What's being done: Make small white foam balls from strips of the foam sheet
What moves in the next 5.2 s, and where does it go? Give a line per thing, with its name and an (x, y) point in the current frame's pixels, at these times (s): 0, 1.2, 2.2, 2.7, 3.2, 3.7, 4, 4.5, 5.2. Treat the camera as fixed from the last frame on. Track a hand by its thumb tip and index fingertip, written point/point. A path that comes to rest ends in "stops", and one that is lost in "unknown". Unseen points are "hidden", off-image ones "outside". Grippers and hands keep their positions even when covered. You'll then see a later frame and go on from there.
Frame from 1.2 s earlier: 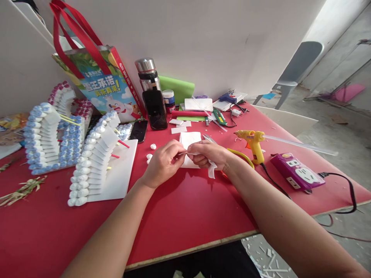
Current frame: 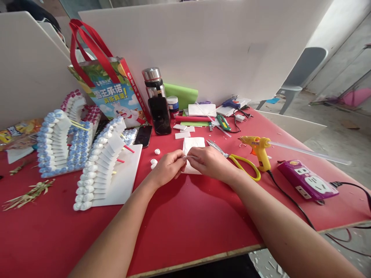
white foam strip: (187, 158) (186, 156) (203, 172) (205, 170) (203, 175) (197, 168) (200, 170) (201, 170) (199, 175)
left hand: (187, 157)/(183, 167) (184, 154)/(182, 163) (184, 153)/(184, 158) (186, 157)/(192, 148) (186, 151)/(190, 149) (185, 150)/(187, 149) (185, 152)/(188, 150) (185, 152)/(189, 152) (183, 155)/(186, 154)
right hand: (191, 159)/(193, 162) (188, 159)/(189, 161) (188, 152)/(191, 157) (191, 150)/(193, 154) (187, 149)/(188, 158) (190, 148)/(185, 153) (188, 148)/(184, 153) (185, 152)/(190, 155) (187, 153)/(188, 157)

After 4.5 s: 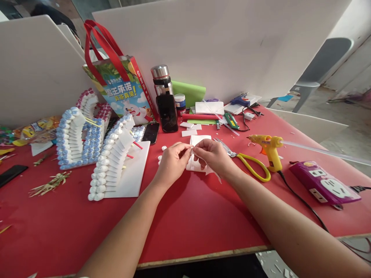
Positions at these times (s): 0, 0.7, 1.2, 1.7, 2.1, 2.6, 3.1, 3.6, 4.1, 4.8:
white foam strip: (208, 167) (206, 172) (194, 153) (194, 150) (206, 164) (209, 184) (186, 224) (211, 174) (212, 168) (206, 163)
left hand: (192, 149)/(196, 149) (190, 152)/(193, 152) (196, 150)/(199, 151) (195, 149)/(196, 151) (194, 148)/(194, 151) (191, 154)/(193, 158) (181, 177)/(187, 181) (197, 153)/(198, 156) (195, 151)/(197, 154) (192, 146)/(191, 150)
right hand: (192, 149)/(197, 152) (194, 150)/(195, 154) (193, 151)/(195, 154) (193, 150)/(198, 153) (197, 142)/(195, 148) (186, 140)/(182, 139) (158, 134)/(155, 135) (195, 144)/(193, 153) (193, 141)/(195, 158) (190, 148)/(197, 155)

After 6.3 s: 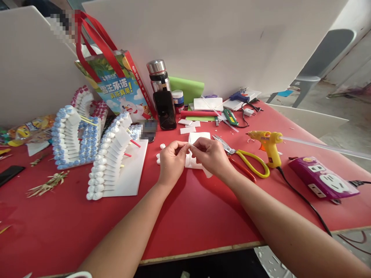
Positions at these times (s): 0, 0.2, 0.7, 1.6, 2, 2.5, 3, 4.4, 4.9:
white foam strip: (205, 168) (205, 168) (194, 147) (190, 147) (203, 157) (203, 158) (199, 160) (191, 149) (191, 148)
right hand: (190, 147)/(194, 155) (189, 145)/(193, 154) (193, 146)/(194, 153) (191, 144)/(194, 152) (195, 141)/(189, 150) (190, 147)/(191, 152) (188, 146)/(192, 154) (192, 149)/(194, 154) (194, 150)/(194, 153)

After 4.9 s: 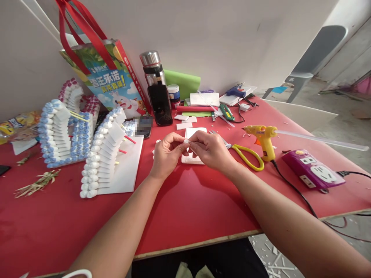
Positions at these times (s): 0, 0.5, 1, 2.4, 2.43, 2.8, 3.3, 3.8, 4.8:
white foam strip: (187, 143) (196, 150) (185, 143) (186, 142) (186, 142) (187, 143) (186, 141) (197, 146) (186, 143)
right hand: (190, 145)/(190, 148) (190, 137)/(183, 147) (184, 142)/(188, 151) (189, 141)/(189, 148) (189, 142)/(189, 148) (189, 142)/(191, 150) (189, 141)/(191, 149) (190, 136)/(188, 146) (189, 145)/(190, 150)

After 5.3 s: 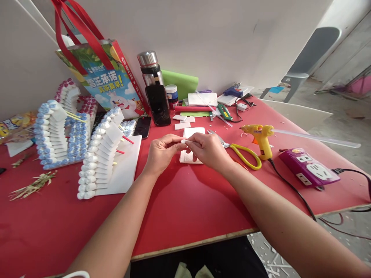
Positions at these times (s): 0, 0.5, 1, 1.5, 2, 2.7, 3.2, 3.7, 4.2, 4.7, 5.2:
white foam strip: (184, 142) (185, 143) (194, 146) (184, 143) (183, 142) (183, 144) (185, 142) (191, 143) (189, 143) (184, 139) (185, 139)
right hand: (187, 142)/(189, 151) (189, 144)/(189, 149) (191, 133)/(185, 144) (186, 143)/(187, 152) (188, 143)/(190, 152) (188, 146)/(190, 155) (188, 143)/(190, 152) (193, 131)/(186, 142) (188, 137)/(187, 144) (184, 140)/(183, 146) (189, 141)/(196, 150)

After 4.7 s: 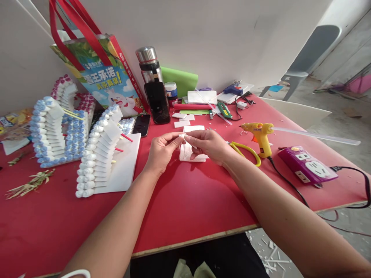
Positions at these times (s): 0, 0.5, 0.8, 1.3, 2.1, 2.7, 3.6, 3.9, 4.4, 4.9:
left hand: (185, 137)/(187, 134) (187, 138)/(187, 134) (189, 143)/(184, 138) (189, 145)/(188, 139) (192, 149)/(184, 146) (188, 140)/(189, 139) (190, 142)/(187, 140) (188, 141)/(186, 140) (184, 139)/(180, 148) (185, 140)/(185, 147)
right hand: (184, 137)/(182, 144) (189, 139)/(195, 148) (189, 143)/(192, 151) (187, 143)/(191, 152) (189, 146)/(192, 154) (190, 141)/(193, 150) (190, 141)/(192, 148) (188, 136)/(190, 147) (191, 127)/(187, 134) (189, 143)/(184, 142)

